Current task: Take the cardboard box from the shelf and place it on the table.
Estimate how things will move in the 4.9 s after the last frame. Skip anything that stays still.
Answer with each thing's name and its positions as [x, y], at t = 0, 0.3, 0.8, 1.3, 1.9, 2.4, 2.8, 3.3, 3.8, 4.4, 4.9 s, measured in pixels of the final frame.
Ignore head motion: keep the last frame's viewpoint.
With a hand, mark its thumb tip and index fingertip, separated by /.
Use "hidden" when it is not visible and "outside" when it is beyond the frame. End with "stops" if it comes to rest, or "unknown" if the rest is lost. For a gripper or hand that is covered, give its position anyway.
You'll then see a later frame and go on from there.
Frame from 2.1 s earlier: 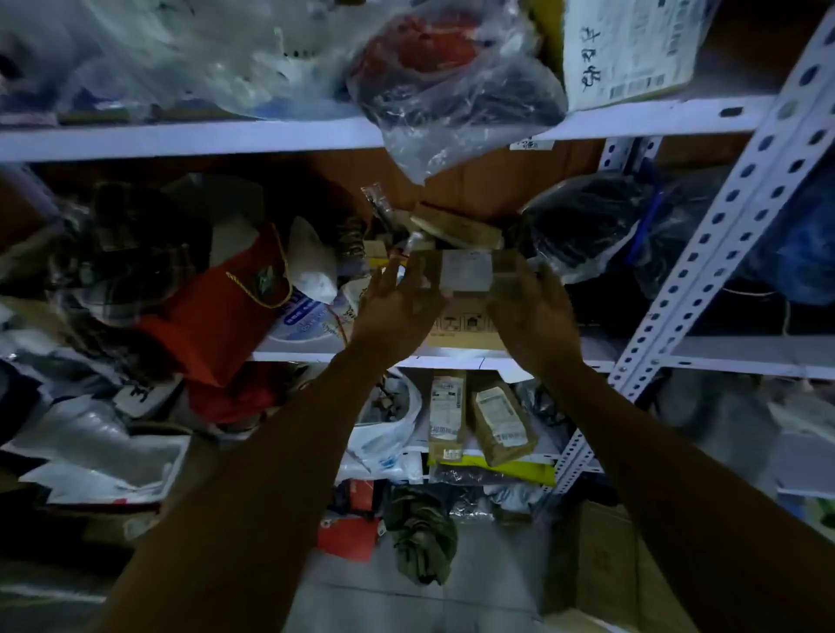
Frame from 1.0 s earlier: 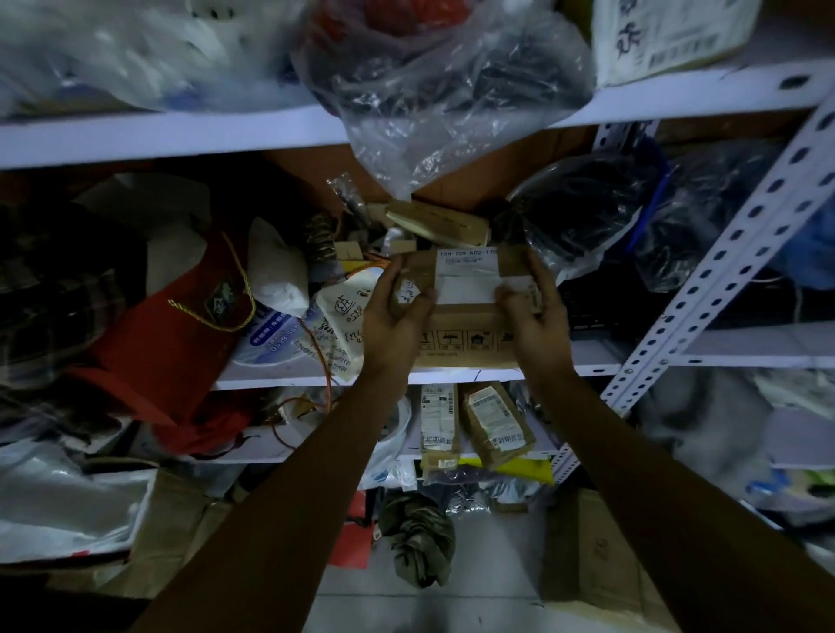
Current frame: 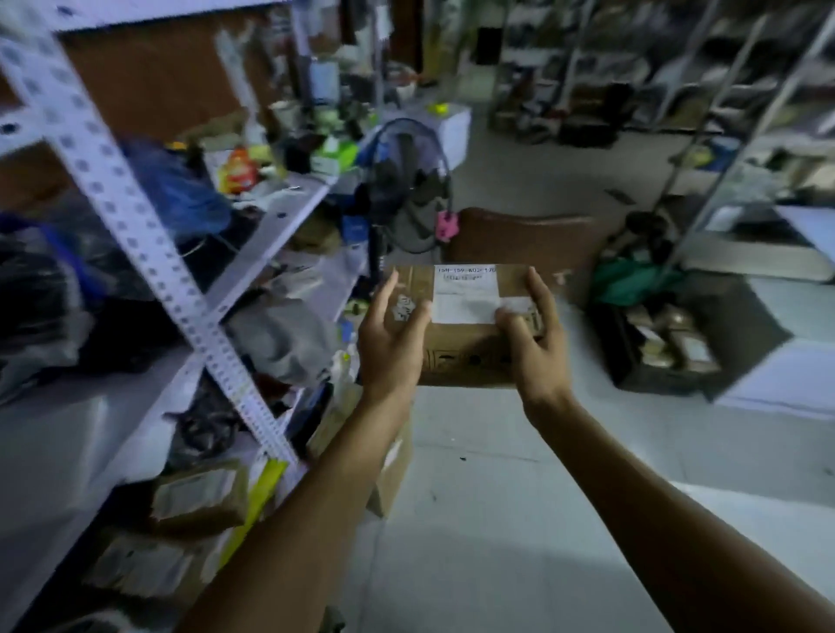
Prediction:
small taped cardboard box with printed handling symbols: [463, 321] [693, 351] outside outside outside outside outside outside outside outside outside
left hand: [425, 302]/[398, 270] [668, 320]/[643, 276] outside/[819, 316] outside outside outside outside outside outside outside outside
right hand: [499, 308]/[527, 265] [748, 348]/[794, 312] outside outside outside outside outside outside outside outside outside

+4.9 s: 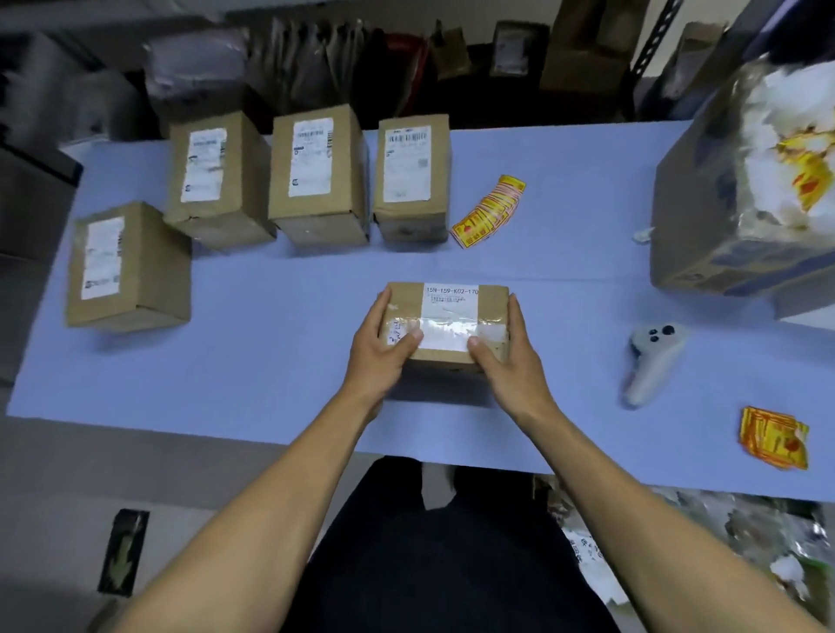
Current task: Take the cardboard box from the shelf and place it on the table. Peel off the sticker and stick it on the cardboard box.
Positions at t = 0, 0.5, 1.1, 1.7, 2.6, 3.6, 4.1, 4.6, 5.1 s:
small taped cardboard box with printed handling symbols: [445, 324] [435, 309] [441, 323] stops
yellow and red fragile sticker: hidden hidden [462, 230] [463, 239] [445, 251] [399, 269] [377, 266] [375, 258] [375, 255]
left hand: [420, 331]/[388, 289] [411, 305]/[391, 263] [444, 300]/[433, 259] [442, 298]/[432, 259] [441, 246]/[440, 246] [407, 268]/[404, 265] [400, 262]/[394, 261] stops
right hand: [471, 337]/[508, 293] [464, 309]/[488, 273] [482, 254]/[470, 224] [466, 238]/[466, 226] [451, 238]/[437, 236] [414, 271]/[407, 269] [407, 265]/[392, 271] [407, 258]/[388, 268] [409, 258]/[389, 267]

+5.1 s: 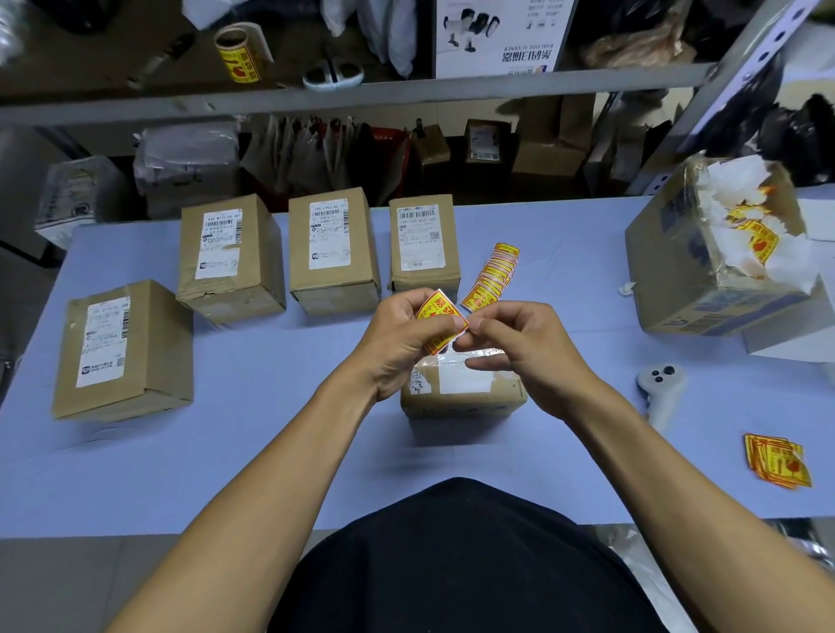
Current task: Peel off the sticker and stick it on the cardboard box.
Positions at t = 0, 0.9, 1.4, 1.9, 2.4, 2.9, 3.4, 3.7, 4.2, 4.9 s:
yellow and red fragile sticker: [441, 320] [455, 308] [475, 325] [509, 337] [510, 336] [479, 335] [465, 350] [464, 353] [485, 351] [505, 368]
white sticker backing paper: hidden hidden hidden hidden hidden [517, 339] [560, 407] hidden hidden hidden
left hand: [467, 326]/[460, 320] [469, 317]/[442, 297] [478, 330]/[483, 321] [504, 348]/[508, 333] [496, 342]/[501, 331] [460, 329]/[463, 330] [443, 348]/[448, 345] [440, 353]/[445, 350] [436, 337]/[451, 338] [492, 368]/[494, 373]
right hand: [471, 321]/[460, 329] [477, 314]/[470, 324] [482, 324]/[475, 334] [510, 337]/[504, 350] [508, 334]/[503, 349] [546, 344]/[536, 353] [573, 406]/[571, 429] [513, 380]/[507, 356] [490, 356]/[493, 355] [524, 370]/[523, 374]

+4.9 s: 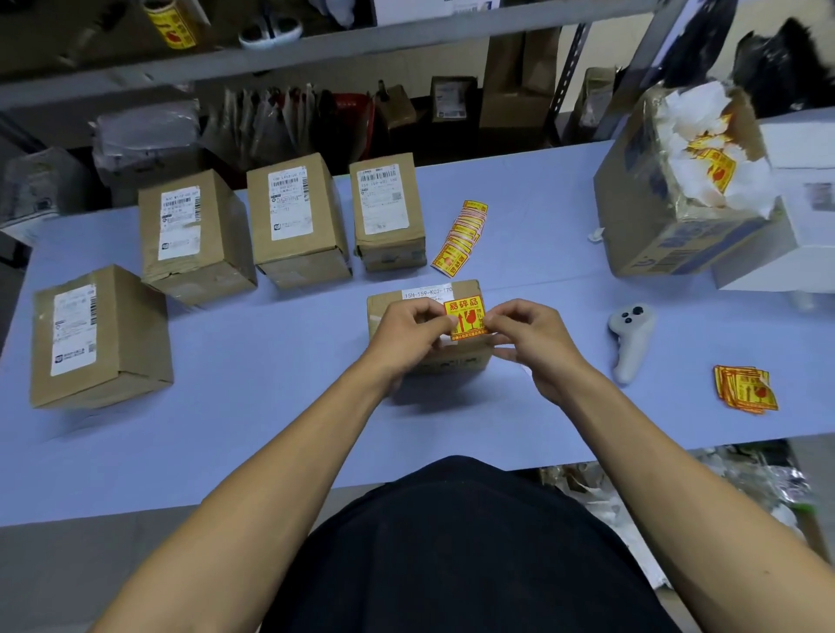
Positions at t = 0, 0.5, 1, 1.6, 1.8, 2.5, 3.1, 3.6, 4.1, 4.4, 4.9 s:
small taped cardboard box with printed handling symbols: [428, 326] [428, 326] [428, 326] [428, 326] [431, 314] [435, 310] [551, 253] [548, 256] [556, 255] stops
yellow and red fragile sticker: [466, 317] [473, 328] [475, 334] [472, 332] [475, 332] [478, 324] [593, 265] [591, 260] [604, 257] stops
left hand: [454, 318]/[454, 322] [460, 323]/[460, 335] [458, 333]/[449, 343] [449, 335]/[430, 297] [444, 333]/[428, 293] [410, 297]/[397, 289] [532, 231]/[521, 223] [536, 225]/[518, 218] [438, 228]/[413, 186] [324, 286]/[290, 260] [114, 360]/[89, 331]
right hand: [485, 318]/[484, 321] [483, 327]/[490, 331] [487, 337]/[492, 339] [468, 315]/[483, 314] [459, 336]/[476, 316] [466, 288]/[475, 279] [586, 231]/[583, 236] [585, 227]/[592, 229] [504, 231]/[509, 183] [406, 271]/[402, 222] [173, 344]/[172, 297]

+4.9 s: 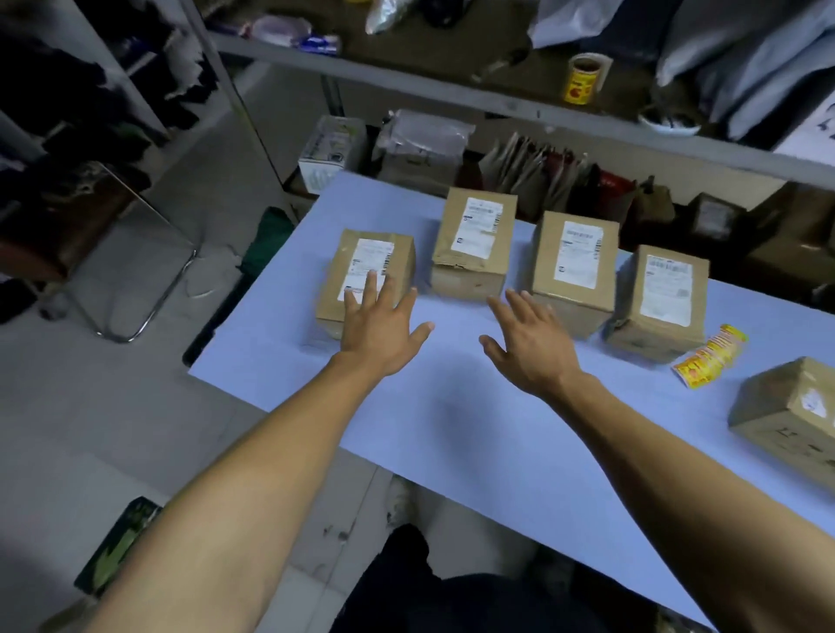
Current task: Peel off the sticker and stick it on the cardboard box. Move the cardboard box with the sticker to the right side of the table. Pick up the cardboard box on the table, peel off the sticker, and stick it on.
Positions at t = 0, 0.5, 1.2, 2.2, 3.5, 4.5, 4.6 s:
tall cardboard box with white shipping label: [367, 279] [367, 279] [378, 267] [639, 392] stops
yellow and red fragile sticker: hidden hidden hidden [730, 374] [693, 371] [747, 357] [752, 367]
left hand: [427, 321]/[409, 286] [345, 272]/[319, 264] [348, 262]/[347, 254] [632, 387]/[616, 373] [676, 380]/[668, 336] [694, 371]/[683, 342] [717, 360]/[706, 360]
right hand: [483, 333]/[493, 294] [388, 274]/[419, 273] [388, 265]/[407, 255] [688, 402]/[690, 396] [685, 380]/[694, 371] [762, 361]/[755, 351] [763, 370]/[763, 362]

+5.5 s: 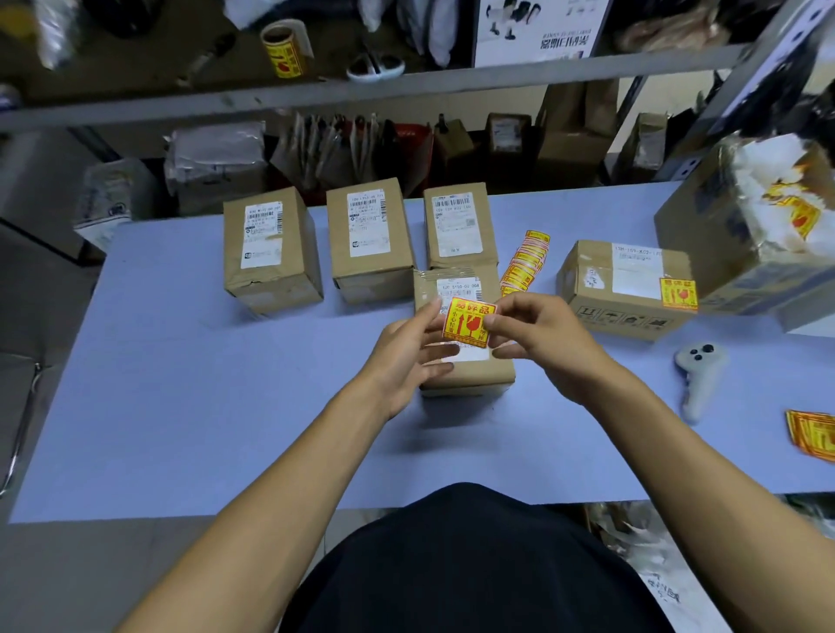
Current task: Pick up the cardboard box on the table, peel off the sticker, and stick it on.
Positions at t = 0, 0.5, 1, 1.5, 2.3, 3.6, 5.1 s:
yellow and red fragile sticker: [468, 322] [464, 336] [463, 337] [471, 302] [478, 286] [482, 307] [445, 336]
white sticker backing paper: hidden hidden hidden hidden hidden [490, 302] [556, 391]
left hand: [442, 302]/[458, 321] [470, 328]/[479, 323] [471, 331]/[481, 331] [468, 307]/[449, 281] [471, 291]/[475, 279] [468, 295]/[477, 298] [432, 338]/[443, 335]
right hand: [483, 319]/[488, 325] [494, 320]/[492, 328] [490, 327]/[487, 330] [488, 306]/[485, 313] [483, 286]/[475, 292] [503, 311]/[500, 317] [462, 353]/[462, 351]

